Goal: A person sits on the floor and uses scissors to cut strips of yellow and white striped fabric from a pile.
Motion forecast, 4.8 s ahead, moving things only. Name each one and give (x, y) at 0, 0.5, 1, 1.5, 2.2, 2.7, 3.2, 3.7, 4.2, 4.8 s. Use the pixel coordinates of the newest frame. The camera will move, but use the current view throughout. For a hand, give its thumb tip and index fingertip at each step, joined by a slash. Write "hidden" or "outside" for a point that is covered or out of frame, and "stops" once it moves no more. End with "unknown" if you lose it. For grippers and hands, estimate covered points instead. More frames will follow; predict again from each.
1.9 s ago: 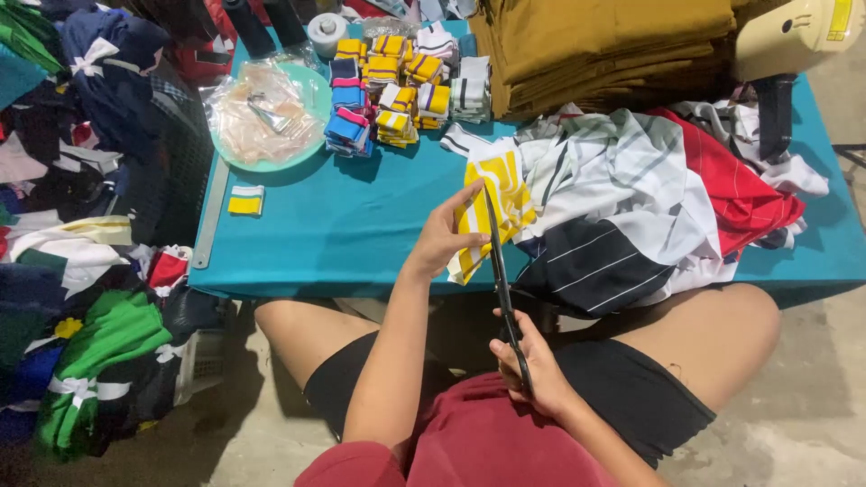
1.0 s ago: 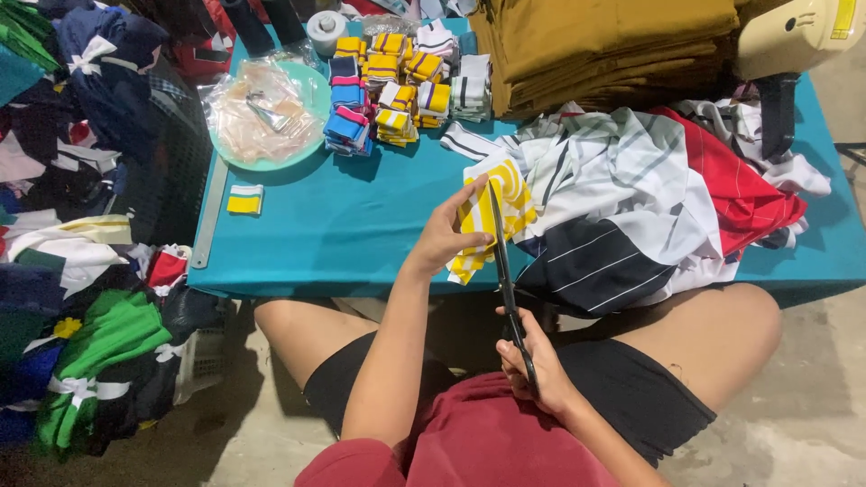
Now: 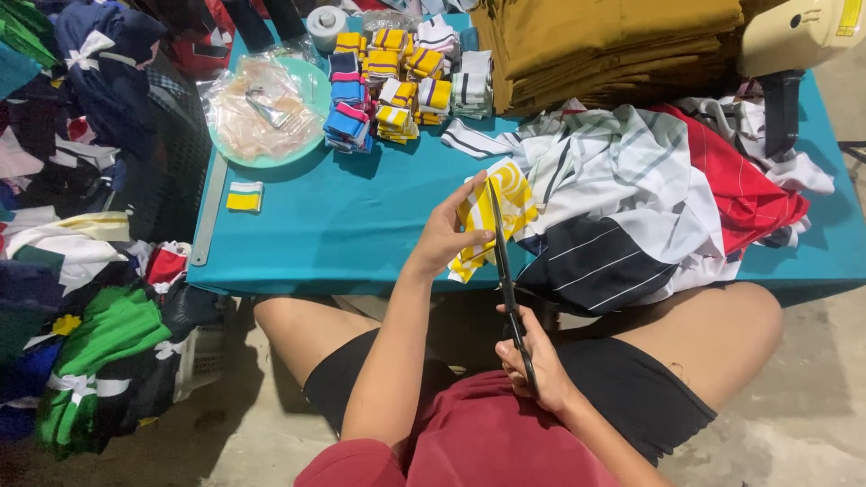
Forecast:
left hand: (496, 233)/(488, 179) (494, 229)/(489, 181) (487, 228)/(483, 177) (496, 239)/(489, 179) (480, 214)/(484, 179) (494, 236)/(486, 175) (486, 226)/(486, 179) (479, 225)/(478, 180) (488, 238)/(482, 179) (485, 234)/(484, 182)

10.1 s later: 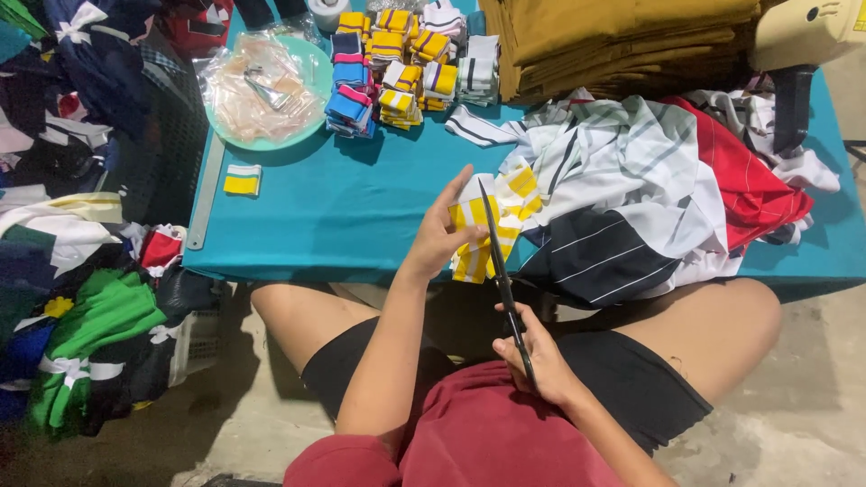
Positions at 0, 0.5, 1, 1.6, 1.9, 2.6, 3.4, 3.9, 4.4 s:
black scissors: (503, 281) (503, 281) (504, 281) (504, 280) (504, 280) (506, 279) (507, 276) (505, 247) (512, 222)
yellow and white striped fabric strip: (475, 222) (479, 227) (482, 229) (482, 231) (482, 231) (483, 233) (488, 233) (487, 220) (500, 213)
left hand: (487, 227)/(475, 172) (477, 202)/(484, 206) (479, 201)/(488, 204) (483, 201)/(489, 204) (483, 201)/(489, 205) (482, 203)/(490, 205) (483, 215)/(487, 202) (490, 189)/(493, 179) (505, 183)/(508, 180)
right hand: (491, 342)/(493, 309) (494, 344)/(493, 311) (494, 344)/(492, 310) (492, 338)/(491, 313) (491, 339)/(491, 313) (492, 339)/(492, 308) (490, 334)/(491, 303) (488, 300)/(491, 273) (491, 272)/(496, 250)

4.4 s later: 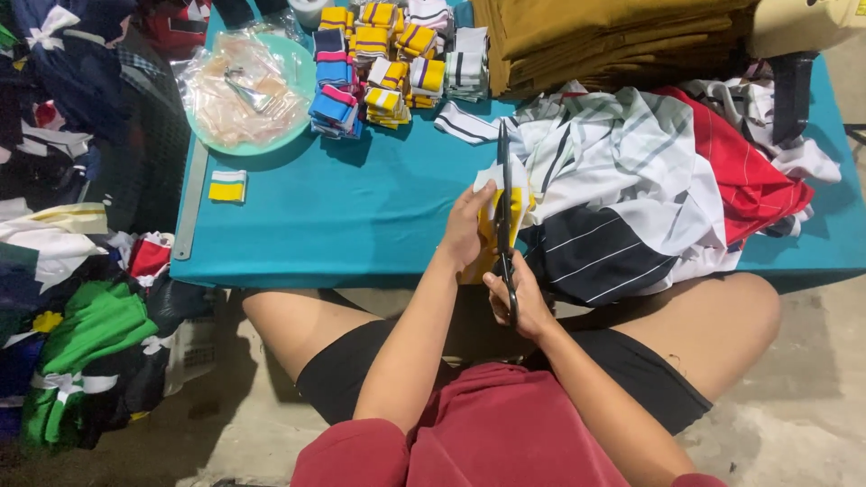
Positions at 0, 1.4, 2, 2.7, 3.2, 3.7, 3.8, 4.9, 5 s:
black scissors: (505, 223) (610, 164) stops
yellow and white striped fabric strip: (492, 214) (487, 219) (472, 237) (494, 270) (490, 273) (480, 249) (482, 250) (494, 269) (501, 244)
cream fabric scrap with yellow stripes: (522, 193) (522, 193) (511, 218) (519, 212) (517, 215) (523, 206) stops
left hand: (497, 183)/(500, 178) (503, 189)/(496, 188) (425, 179)/(400, 158) (503, 275)/(513, 264) (497, 258)/(509, 246) (429, 216)/(442, 194) (425, 217)/(442, 197) (472, 294)/(482, 271) (455, 254)/(459, 242)
right hand: (485, 275)/(490, 251) (496, 214)/(504, 167) (518, 291)/(498, 275) (500, 295)/(478, 271) (480, 276)/(473, 288) (512, 293)/(517, 293) (522, 289)/(519, 291) (520, 247)/(516, 254) (516, 223)/(504, 230)

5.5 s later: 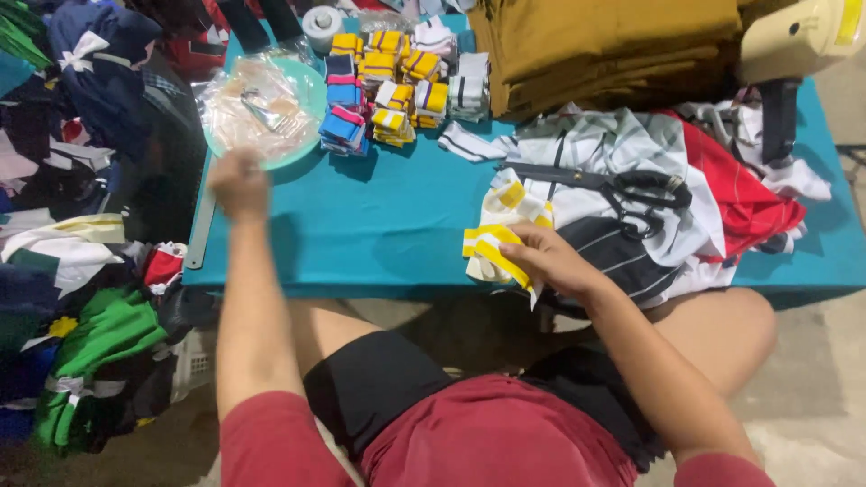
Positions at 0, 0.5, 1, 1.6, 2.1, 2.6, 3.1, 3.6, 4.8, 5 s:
yellow and white striped fabric strip: (495, 248) (493, 251) (477, 243) (435, 222) (438, 222) (436, 221) (433, 220) (432, 219) (473, 221) (475, 222)
cream fabric scrap with yellow stripes: (513, 211) (513, 211) (513, 211) (514, 224) (506, 232) (501, 232) (502, 234) (504, 232) (515, 244) (515, 244)
left hand: (248, 155)/(255, 163) (263, 103)/(273, 116) (458, 234)/(454, 244) (492, 234)/(499, 219) (494, 219)/(495, 221) (493, 219)/(500, 218) (489, 218)/(489, 204) (485, 207)/(485, 208) (427, 217)/(424, 216) (429, 217)/(428, 219)
right hand: (498, 245)/(487, 247) (490, 242)/(487, 245) (498, 236)/(491, 237) (567, 201)/(545, 181) (527, 223)/(524, 208) (511, 210)/(509, 205) (495, 219)/(516, 197) (531, 209)/(527, 191) (522, 211)/(526, 191) (522, 215)/(527, 197)

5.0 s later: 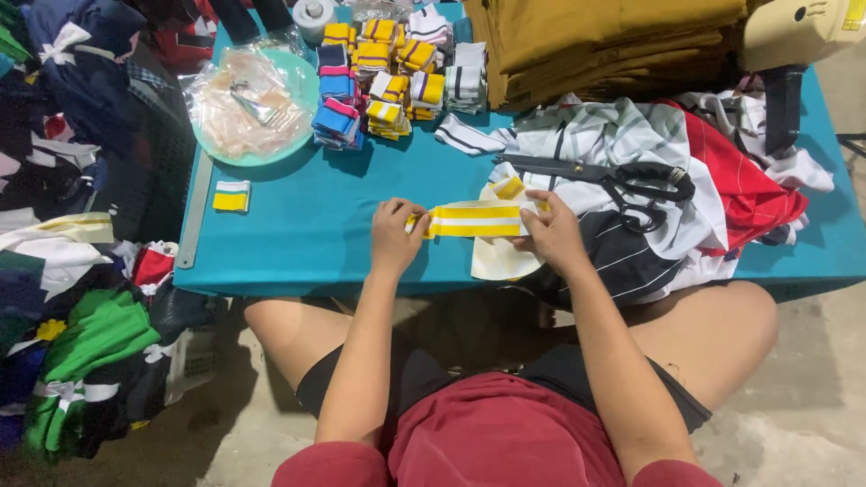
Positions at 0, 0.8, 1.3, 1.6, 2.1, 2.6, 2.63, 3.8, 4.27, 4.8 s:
left hand: (427, 216)/(426, 217) (425, 215)/(426, 215) (429, 234)/(432, 236) (422, 247)/(409, 250) (414, 213)/(393, 192) (411, 217)/(406, 208) (410, 218)/(407, 210) (411, 203)/(409, 199) (404, 193)/(401, 194) (429, 182)/(427, 185)
right hand: (522, 212)/(527, 194) (546, 206)/(544, 212) (553, 208)/(546, 210) (552, 205)/(546, 207) (547, 204)/(543, 209) (535, 208)/(533, 208) (534, 206)/(532, 207) (549, 206)/(549, 204) (550, 215)/(551, 213) (529, 210)/(528, 212)

